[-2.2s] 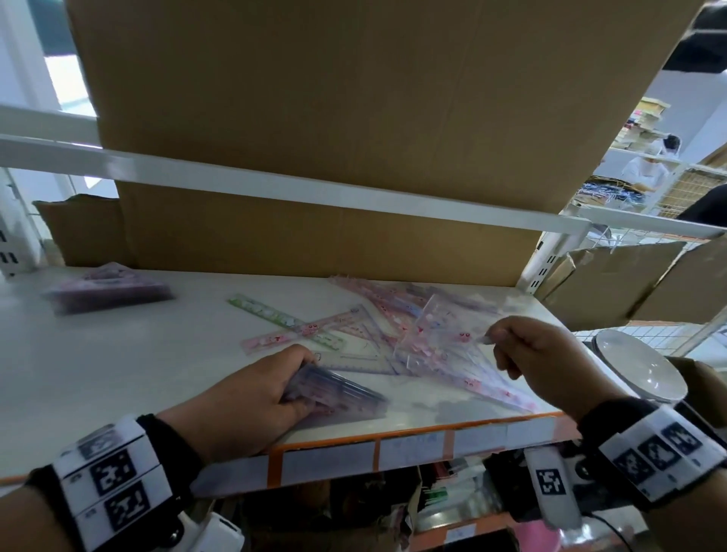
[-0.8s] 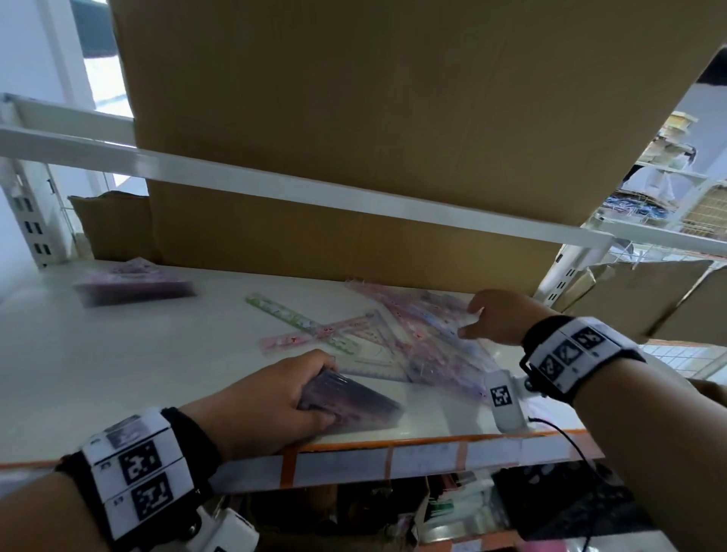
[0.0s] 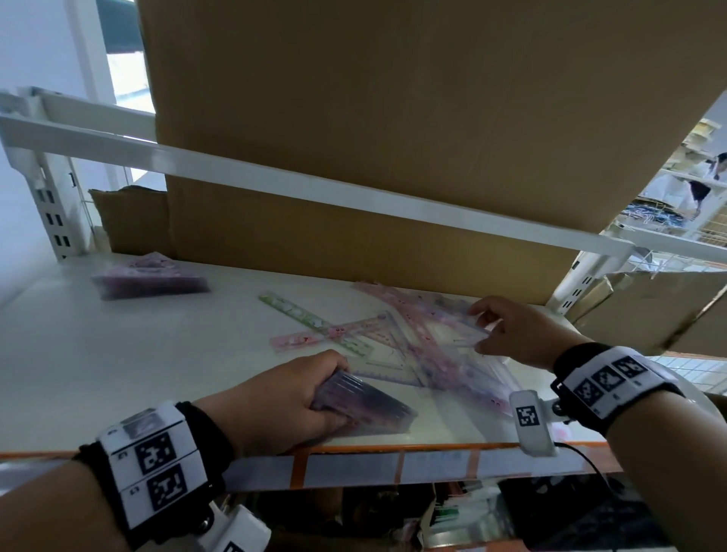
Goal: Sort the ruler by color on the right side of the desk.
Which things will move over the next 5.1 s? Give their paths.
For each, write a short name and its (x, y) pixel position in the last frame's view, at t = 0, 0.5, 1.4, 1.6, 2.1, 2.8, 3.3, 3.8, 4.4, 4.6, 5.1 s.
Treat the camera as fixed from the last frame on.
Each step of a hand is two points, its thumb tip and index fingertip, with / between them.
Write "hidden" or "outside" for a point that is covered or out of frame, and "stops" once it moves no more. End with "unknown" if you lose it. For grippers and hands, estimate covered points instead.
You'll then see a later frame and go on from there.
clear plastic set square: (460, 324) (491, 320) (376, 414) hidden hidden hidden hidden hidden hidden hidden hidden
left hand: (355, 416)/(355, 381) (358, 416)/(357, 385) (362, 434)/(363, 386) (359, 428)/(360, 382) (359, 420)/(359, 373) stops
right hand: (475, 349)/(469, 318) (531, 326)/(528, 318) (401, 423)/(410, 424) (374, 418)/(389, 408) (401, 345)/(418, 350) (438, 320)/(429, 286) (403, 338)/(390, 322) (419, 329)/(414, 289) (437, 329)/(440, 320) (462, 337)/(461, 332) (440, 338)/(436, 306)

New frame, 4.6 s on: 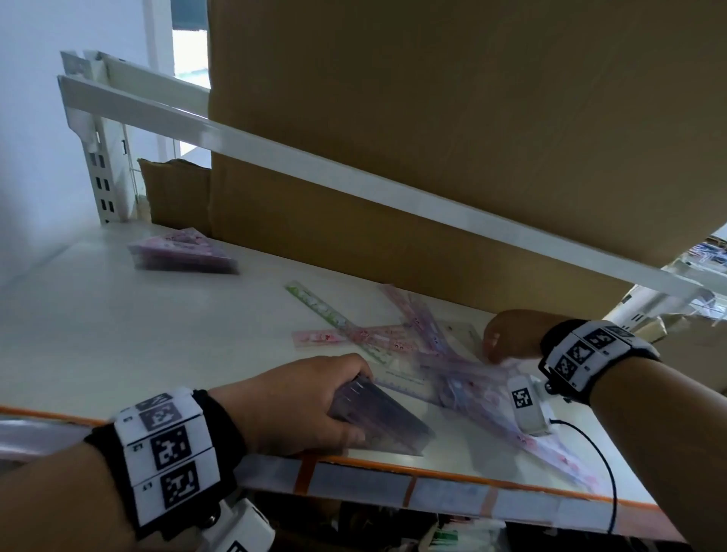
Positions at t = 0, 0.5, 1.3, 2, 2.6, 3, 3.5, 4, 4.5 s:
stack of translucent purple set squares: (378, 417) (378, 418) (377, 417) (377, 417) (367, 418) (369, 412) (355, 423) (354, 419) (294, 396)
clear plastic set square: (463, 338) (463, 335) (463, 327) (464, 305) (390, 438) hidden hidden hidden hidden
left hand: (371, 433)/(378, 385) (372, 434)/(378, 383) (370, 434)/(376, 389) (367, 434)/(375, 385) (365, 449)/(375, 398) (374, 454)/(373, 395) (348, 451)/(341, 390) (339, 445)/(319, 413) (278, 417)/(268, 373)
right hand: (490, 359)/(489, 354) (467, 356)/(466, 321) (465, 353)/(470, 323) (471, 302)/(476, 281) (406, 449)/(415, 436) (363, 445)/(365, 377) (340, 474)/(376, 390) (360, 442)/(363, 387) (301, 421)/(304, 378)

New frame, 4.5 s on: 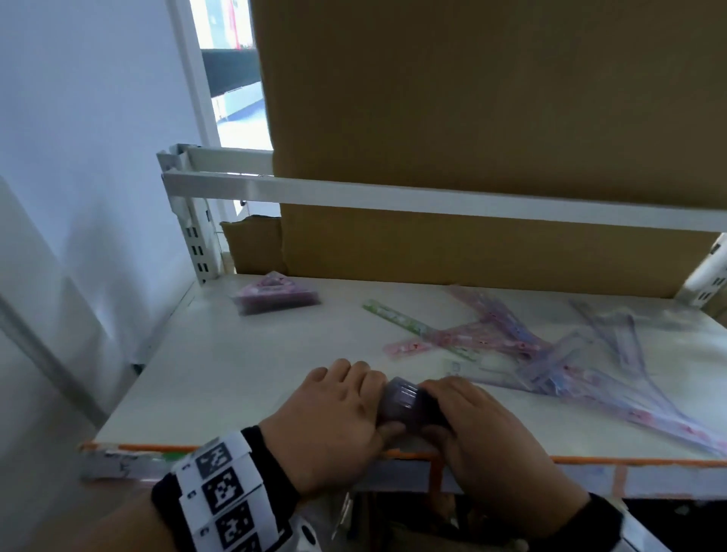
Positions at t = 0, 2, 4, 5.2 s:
stack of translucent purple set squares: (407, 404) (375, 314) (387, 295) (380, 295)
clear ruler with purple markings: (491, 377) (491, 377) (491, 377) (550, 385)
clear ruler with purple markings: (557, 355) hidden hidden (613, 372)
left hand: (402, 424)/(376, 388) (366, 334)/(344, 329) (350, 297)/(334, 290) (504, 392)/(496, 380)
right hand: (418, 426)/(409, 387) (388, 343)/(394, 325) (421, 301)/(433, 288) (677, 359)/(681, 350)

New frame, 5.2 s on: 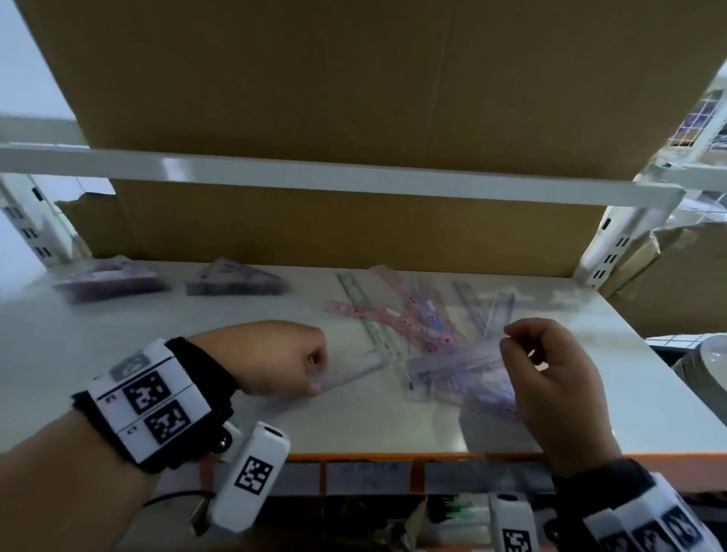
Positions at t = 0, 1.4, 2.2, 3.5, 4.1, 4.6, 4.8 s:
clear ruler with purple markings: (335, 377) (294, 361) (296, 363) (303, 354) (303, 368) (301, 368) (296, 362)
clear ruler with purple markings: (460, 359) (396, 324) (378, 326) (300, 342) hidden hidden hidden
clear ruler with purple markings: hidden hidden hidden hidden (429, 339) (394, 326) (384, 321)
left hand: (324, 383)/(322, 370) (295, 364)/(294, 373) (293, 357)/(297, 372) (285, 358)/(304, 368) (291, 354)/(294, 380) (290, 353)/(290, 382) (284, 342)/(284, 377)
right hand: (505, 344)/(503, 335) (396, 333)/(399, 326) (388, 327)/(378, 341) (300, 365)/(308, 372) (430, 378)/(456, 350) (419, 352)/(422, 342) (421, 334)/(433, 319)

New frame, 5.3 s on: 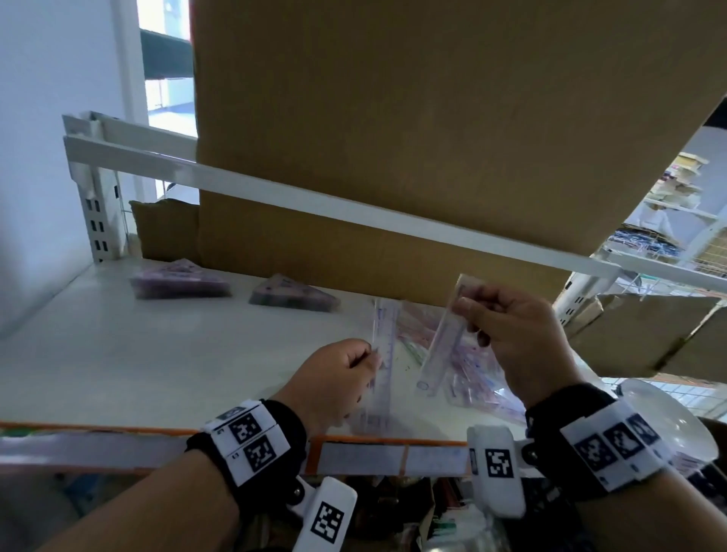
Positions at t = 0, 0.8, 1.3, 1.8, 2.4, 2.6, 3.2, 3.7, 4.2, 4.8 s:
clear ruler with purple markings: (381, 364) (389, 347) (400, 347) (399, 345) (406, 347) (406, 348) (405, 349) (405, 348) (406, 347) (410, 339)
clear ruler with purple markings: (448, 335) (397, 340) hidden hidden hidden hidden hidden hidden hidden hidden
clear ruler with purple markings: (505, 349) (505, 349) (505, 349) (500, 349) (495, 349) (497, 351) (481, 323) (451, 347) (415, 342) hidden
left hand: (377, 350)/(370, 376) (383, 350)/(388, 355) (395, 364)/(386, 369) (399, 358)/(399, 372) (408, 358)/(414, 371) (406, 359)/(402, 376) (407, 358)/(401, 376) (407, 357)/(396, 374) (409, 368)/(411, 372) (408, 355)/(404, 363)
right hand: (457, 303)/(457, 296) (396, 355)/(393, 362) (417, 360)/(409, 353) (497, 349)/(514, 355) (497, 364)/(514, 364) (499, 351)/(519, 364) (484, 335)/(479, 335) (468, 324)/(460, 323) (414, 344)/(421, 313) (413, 357)/(415, 365)

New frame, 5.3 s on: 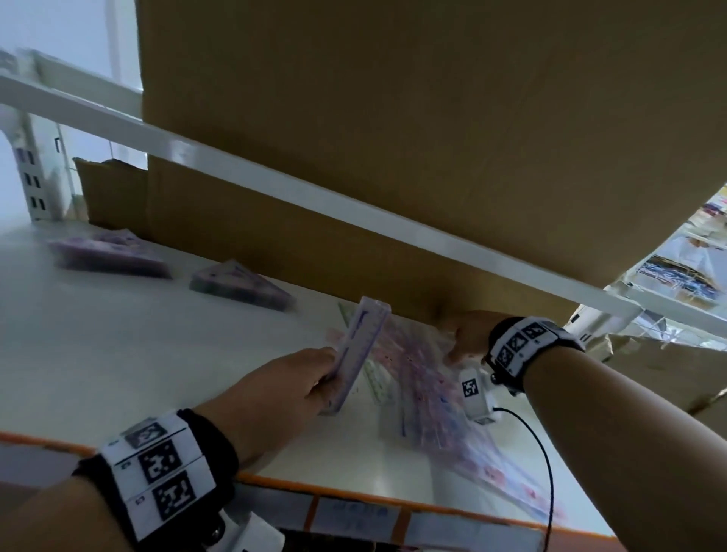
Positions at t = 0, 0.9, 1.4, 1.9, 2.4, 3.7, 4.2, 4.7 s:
clear ruler with purple markings: (354, 355) (351, 354) (349, 354) (342, 347) (342, 344) (356, 369) stops
clear ruler with purple markings: (449, 345) (541, 407) (563, 392) (445, 331) (348, 349) hidden hidden hidden
clear ruler with purple markings: (508, 420) (508, 420) (508, 420) (508, 420) (508, 420) (500, 443) (551, 457) (614, 392)
left hand: (344, 374)/(334, 390) (347, 379)/(350, 383) (347, 380)/(349, 381) (345, 372)/(338, 386) (345, 376)/(339, 384) (356, 394)/(354, 392) stops
right hand: (445, 364)/(441, 330) (548, 387)/(568, 404) (594, 373)/(600, 390) (483, 387)/(478, 381) (353, 405)/(355, 404) (478, 402)/(517, 420) (593, 449)/(626, 482) (639, 370)/(647, 364)

